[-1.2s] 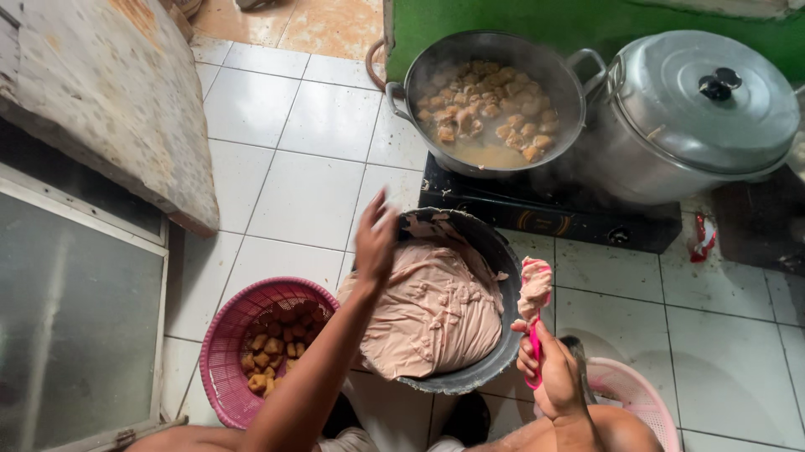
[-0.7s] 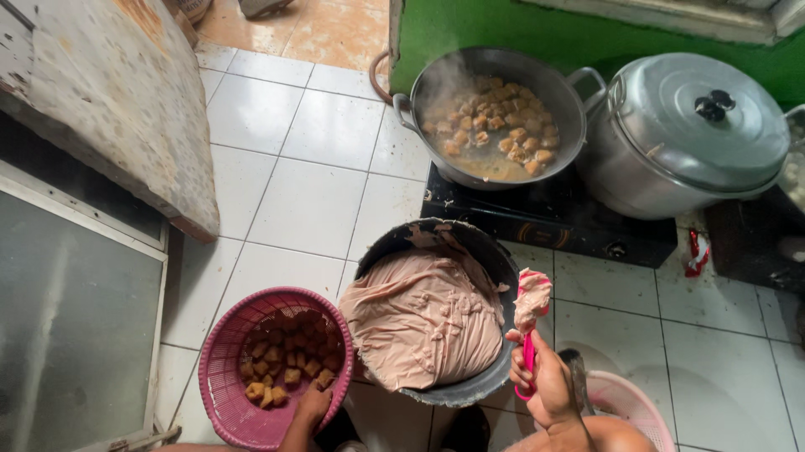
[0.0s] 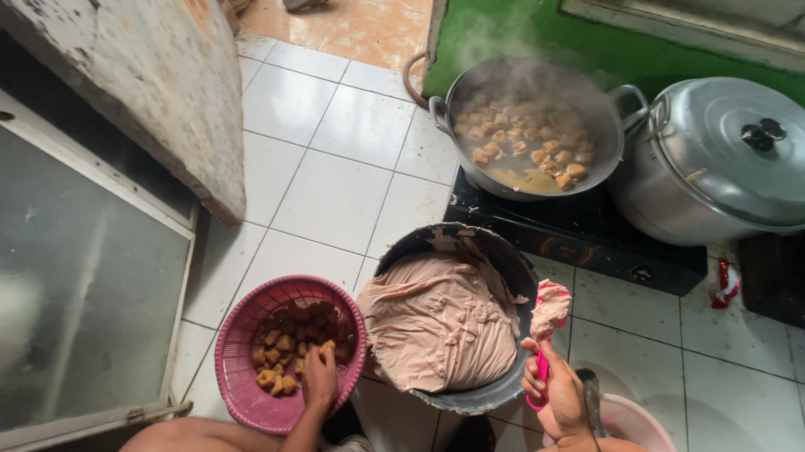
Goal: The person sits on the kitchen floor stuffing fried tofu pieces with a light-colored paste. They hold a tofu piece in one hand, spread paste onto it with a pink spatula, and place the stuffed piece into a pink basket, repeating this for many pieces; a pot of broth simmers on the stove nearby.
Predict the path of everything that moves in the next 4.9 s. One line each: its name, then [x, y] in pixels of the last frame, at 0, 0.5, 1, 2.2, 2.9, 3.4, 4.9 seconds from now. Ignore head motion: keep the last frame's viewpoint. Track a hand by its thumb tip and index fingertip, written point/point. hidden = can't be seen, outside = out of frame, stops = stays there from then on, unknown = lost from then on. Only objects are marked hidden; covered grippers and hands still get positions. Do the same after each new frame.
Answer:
pink spatula: [543, 342] [523, 341] [525, 348] [505, 358] [504, 350] [494, 356] [526, 383]
fried tofu piece: [328, 348] [485, 364] [489, 365] [465, 335] [470, 333] [436, 305] hidden
left hand: [334, 329]/[328, 336] [479, 375]/[481, 356] [489, 374]/[486, 365] [470, 334]/[468, 338] [482, 347]/[474, 326] [437, 318]/[440, 296] [285, 267]/[288, 260]
right hand: [544, 344]/[522, 344] [494, 359]/[498, 355] [497, 365]/[496, 359] [513, 363]/[491, 373] [506, 362]/[508, 351] [503, 367]/[504, 358] [509, 362]/[526, 361]

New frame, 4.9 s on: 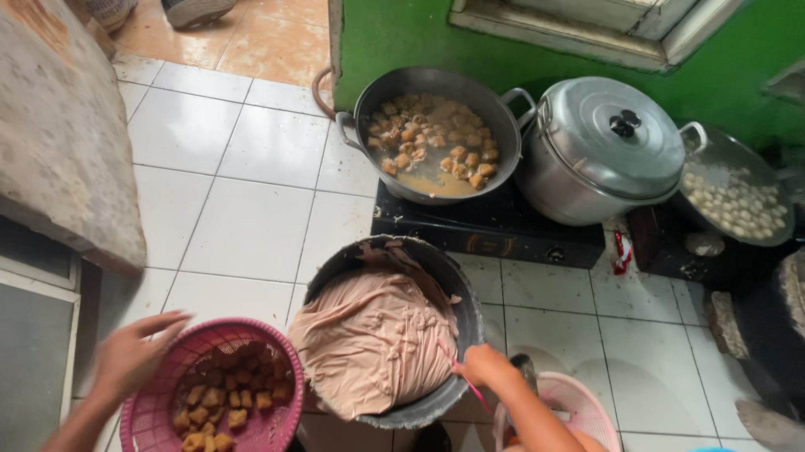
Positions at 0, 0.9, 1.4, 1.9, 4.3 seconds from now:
pink spatula: [467, 380] hidden hidden [453, 365] [453, 365]
metal pot lid with black knob: [616, 136] [611, 139] [609, 140] [729, 223] [536, 285]

